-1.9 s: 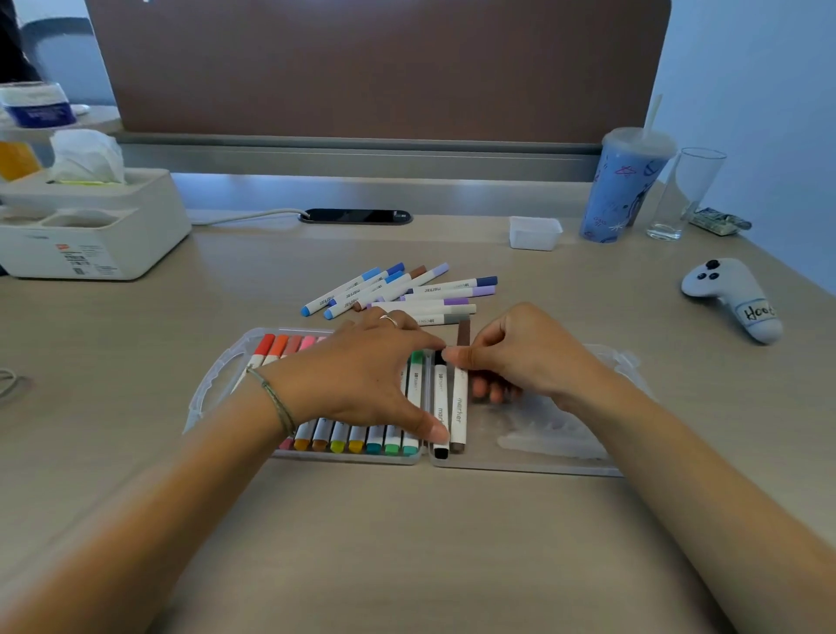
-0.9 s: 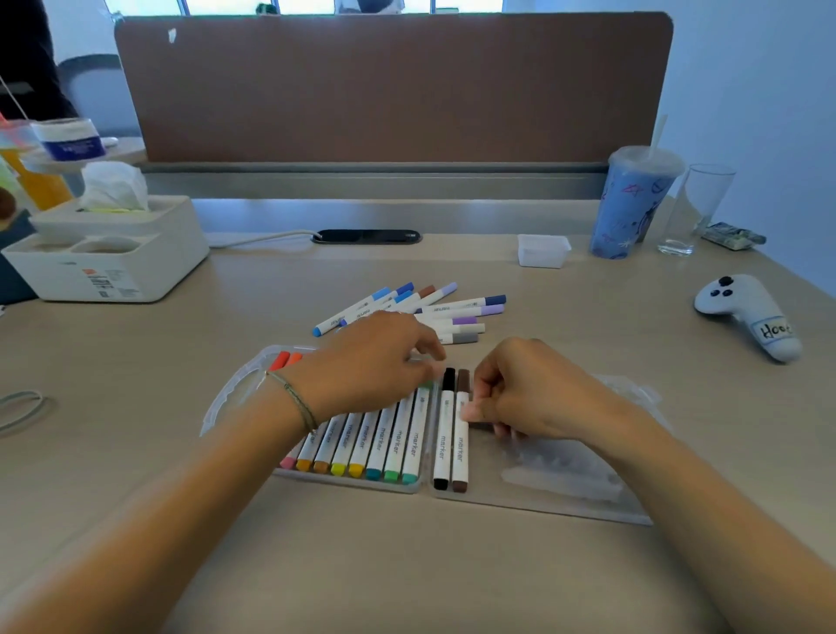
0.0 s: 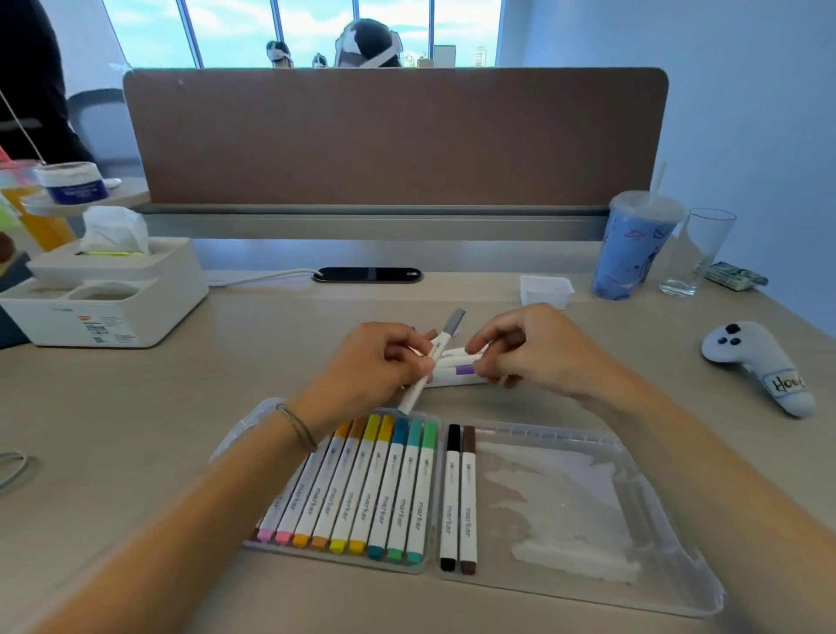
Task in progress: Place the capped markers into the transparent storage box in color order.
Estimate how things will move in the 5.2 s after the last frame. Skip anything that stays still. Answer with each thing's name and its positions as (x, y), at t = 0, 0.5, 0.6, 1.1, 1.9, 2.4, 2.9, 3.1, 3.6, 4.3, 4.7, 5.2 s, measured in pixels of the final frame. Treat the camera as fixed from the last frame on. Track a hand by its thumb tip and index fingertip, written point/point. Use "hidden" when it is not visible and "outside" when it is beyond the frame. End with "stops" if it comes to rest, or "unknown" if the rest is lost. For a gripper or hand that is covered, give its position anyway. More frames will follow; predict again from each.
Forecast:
gray marker: (431, 361) (405, 373) (401, 372) (420, 384) (487, 490) stops
white marker: (453, 380) (446, 381) (444, 382) (508, 354) (539, 486) (521, 490) (502, 492) (502, 495) (499, 488) (498, 495) stops
purple marker: (447, 371) (447, 371) (447, 371) (447, 371) (447, 371) (447, 371) (447, 371) (447, 371) (447, 371) (447, 371) (436, 373) (435, 349)
left hand: (430, 365)/(436, 356) (410, 368)/(408, 363) (408, 366)/(404, 362) (424, 369)/(424, 361) (505, 470)/(506, 402) (509, 525)/(495, 419) (483, 543)/(491, 426) (484, 546)/(490, 422) (489, 533)/(481, 415) (429, 362)/(427, 355) (436, 376)/(426, 361) (435, 348)/(450, 335)
right hand: (479, 369)/(472, 357) (478, 382)/(477, 378) (471, 382)/(478, 379) (554, 323)/(541, 326) (508, 414)/(510, 422) (497, 418)/(509, 417) (481, 437)/(490, 422) (486, 493)/(481, 412) (484, 516)/(478, 440) (514, 353)/(507, 355) (506, 342)/(499, 343) (483, 362)/(488, 356)

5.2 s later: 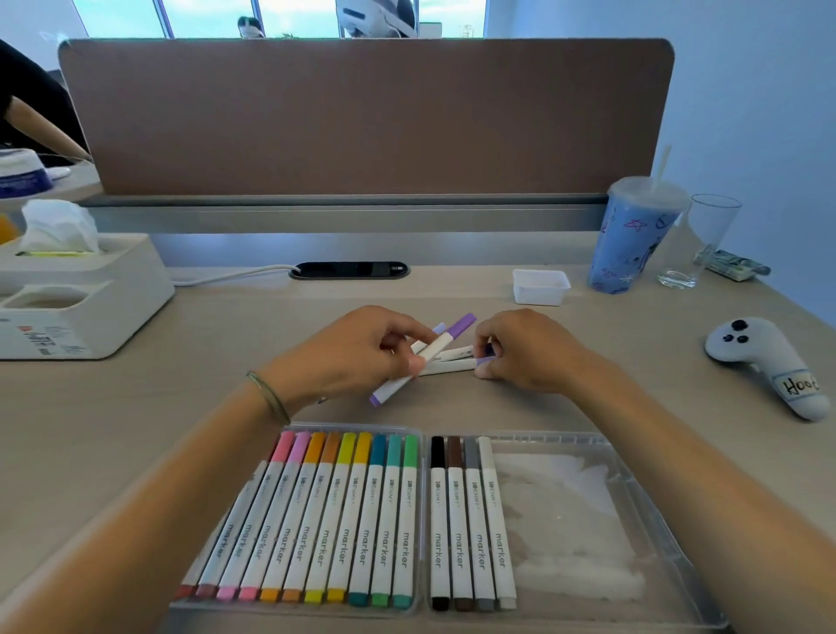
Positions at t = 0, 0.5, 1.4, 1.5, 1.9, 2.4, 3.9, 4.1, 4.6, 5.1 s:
purple marker: (422, 359) (459, 393) (503, 459) (506, 474) (514, 520) stops
light purple marker: (447, 366) (498, 353) (589, 431) (578, 448) (565, 476) (561, 493) (533, 520) stops
left hand: (422, 357)/(439, 342) (461, 398)/(467, 314) (526, 441)/(504, 361) (533, 460)/(518, 387) (548, 515)/(536, 429) (544, 575)/(521, 447) (531, 556)/(507, 437) (529, 555)/(509, 440) (408, 352)/(404, 350) (405, 348)/(390, 349)
right hand: (475, 367)/(480, 360) (526, 359)/(532, 361) (593, 380)/(587, 389) (576, 392)/(568, 400) (554, 416)/(546, 420) (535, 428)/(529, 424) (515, 507)/(544, 526) (514, 509)/(546, 528) (474, 399)/(489, 428) (484, 391)/(495, 421)

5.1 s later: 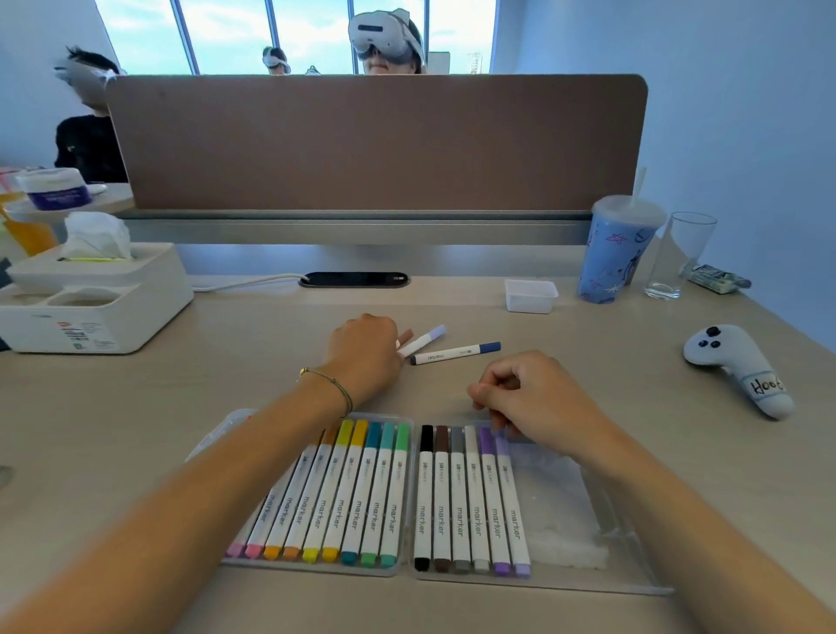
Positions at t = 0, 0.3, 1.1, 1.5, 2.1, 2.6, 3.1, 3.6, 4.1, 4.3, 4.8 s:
pale lavender marker: (414, 346) (372, 317) (311, 327) (317, 314) (516, 383) (544, 473) (514, 427) (544, 418) (532, 514) stops
royal blue marker: (363, 357) (363, 357) (353, 353) (375, 336) (623, 423) (660, 518) (656, 497) (643, 488) (560, 461) (564, 458) (577, 461)
left hand: (402, 348)/(388, 350) (363, 334)/(361, 339) (323, 333)/(318, 343) (324, 322)/(323, 330) (504, 420)/(504, 400) (519, 453)/(514, 427) (465, 393)/(467, 379) (520, 447)/(521, 413) (545, 510)/(521, 428) (550, 529)/(517, 429) (589, 462)/(578, 477)
right hand: (469, 384)/(478, 410) (453, 350)/(450, 361) (391, 331)/(385, 335) (418, 304)/(415, 311) (581, 346)/(562, 354) (509, 440)/(526, 467) (530, 457)/(536, 461) (540, 383)/(529, 408) (519, 467)/(536, 490) (516, 469)/(537, 486) (553, 374)/(549, 366)

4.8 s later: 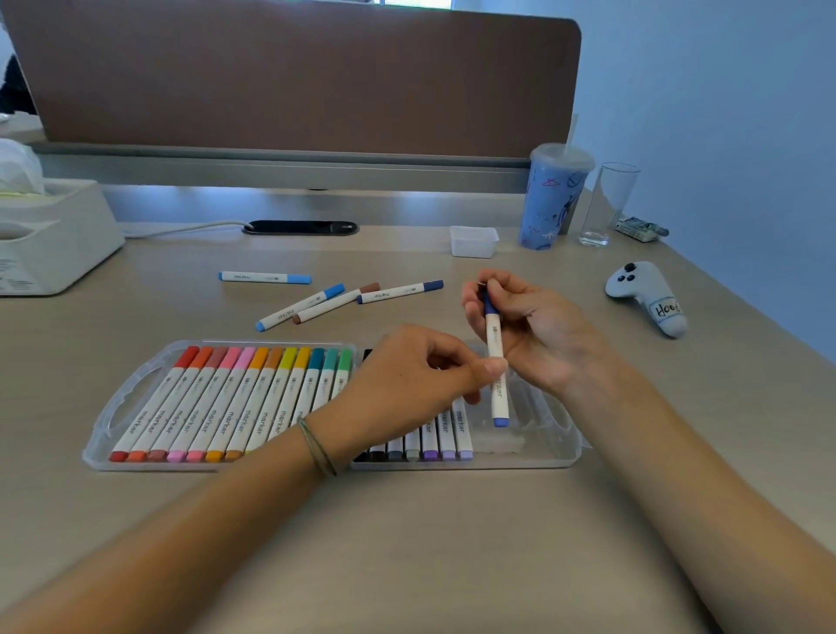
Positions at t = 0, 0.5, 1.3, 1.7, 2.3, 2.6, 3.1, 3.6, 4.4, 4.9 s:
royal blue marker: (495, 356) (477, 367) (472, 406) stops
navy marker: (401, 292) (401, 292) (401, 292) (409, 291) (342, 262) (256, 268) (237, 284) (297, 283) (488, 398) (490, 408)
bright blue marker: (299, 307) (299, 307) (299, 307) (299, 307) (299, 307) (296, 308) (309, 317) (377, 292) (520, 350) (518, 352)
left hand: (504, 355)/(498, 374) (480, 372)/(466, 381) (440, 386)/(422, 384) (417, 279)/(406, 273) (347, 242)/(348, 252) (264, 247)/(268, 252) (246, 263)/(249, 268) (299, 283)/(307, 256) (483, 385)/(474, 337) (515, 427)/(492, 351)
right hand: (481, 290)/(475, 279) (458, 341)/(482, 373) (451, 361)/(483, 390) (448, 328)/(469, 363) (379, 279)/(384, 300) (315, 275)/(325, 291) (304, 296)/(323, 302) (353, 260)/(350, 282) (475, 370)/(494, 386) (472, 376)/(495, 384)

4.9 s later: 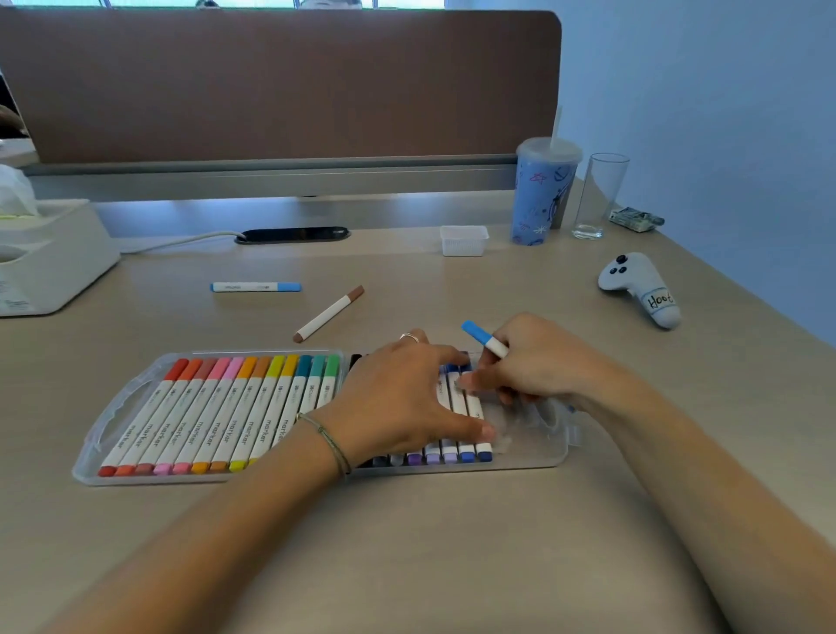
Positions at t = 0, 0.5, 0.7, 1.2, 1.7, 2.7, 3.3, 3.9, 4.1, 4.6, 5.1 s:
bright blue marker: (503, 350) (509, 345) (500, 358) (488, 398) (490, 405) stops
light blue marker: (256, 286) (256, 286) (256, 286) (256, 286) (256, 286) (260, 282) (272, 269) (471, 370) (502, 390) (514, 410) (485, 387)
light brown marker: (329, 314) (329, 314) (329, 314) (329, 314) (329, 314) (329, 311) (328, 296) (521, 339) (527, 352) (538, 363) (526, 372)
left hand: (500, 426)/(478, 350) (488, 412)/(470, 345) (487, 406)/(464, 340) (477, 414)/(458, 338) (476, 420)/(459, 342) (269, 277)/(264, 275) (286, 261)/(289, 249) (486, 354)/(477, 309) (515, 375)/(497, 326) (538, 420)/(508, 357) (519, 398)/(491, 339)
right hand: (459, 376)/(482, 384) (492, 338)/(478, 335) (486, 350)/(476, 341) (470, 380)/(491, 399) (470, 386)/(490, 399) (338, 288)/(358, 306) (332, 283)/(337, 305) (514, 329)/(508, 347) (518, 339)/(515, 359) (526, 349)/(518, 368) (516, 352)/(522, 379)

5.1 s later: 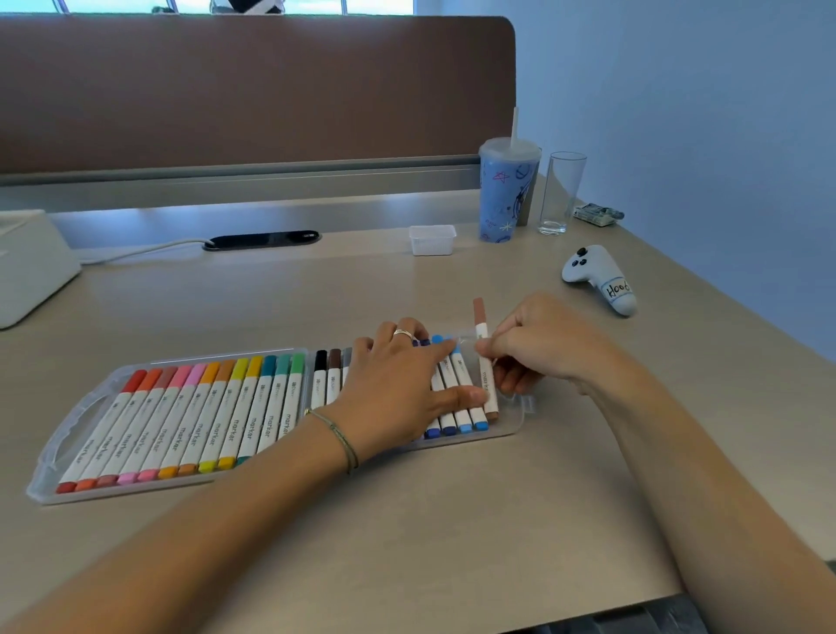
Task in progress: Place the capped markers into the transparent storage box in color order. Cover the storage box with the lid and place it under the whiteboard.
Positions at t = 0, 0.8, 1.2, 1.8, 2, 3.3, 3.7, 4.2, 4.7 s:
transparent marker storage box: (306, 403) (306, 403) (306, 403) (306, 403) (304, 408) (425, 372) (426, 379) (397, 336) (326, 307)
light brown marker: (486, 361) (476, 377) (450, 396) (450, 396) (450, 396) hidden hidden hidden hidden
left hand: (483, 387)/(457, 333) (470, 391)/(447, 328) (369, 380)/(372, 345) (70, 415)/(56, 453) (55, 414)/(58, 434) (549, 392)/(528, 332) (545, 406)/(529, 323) (367, 285)/(360, 246) (276, 210)/(277, 174)
right hand: (480, 344)/(487, 370) (469, 371)/(485, 370) (441, 358)/(445, 372) (311, 409)/(316, 376) (318, 415)/(319, 369) (557, 361)/(544, 363) (517, 376)/(535, 379) (457, 242)/(472, 260) (304, 179)/(306, 180)

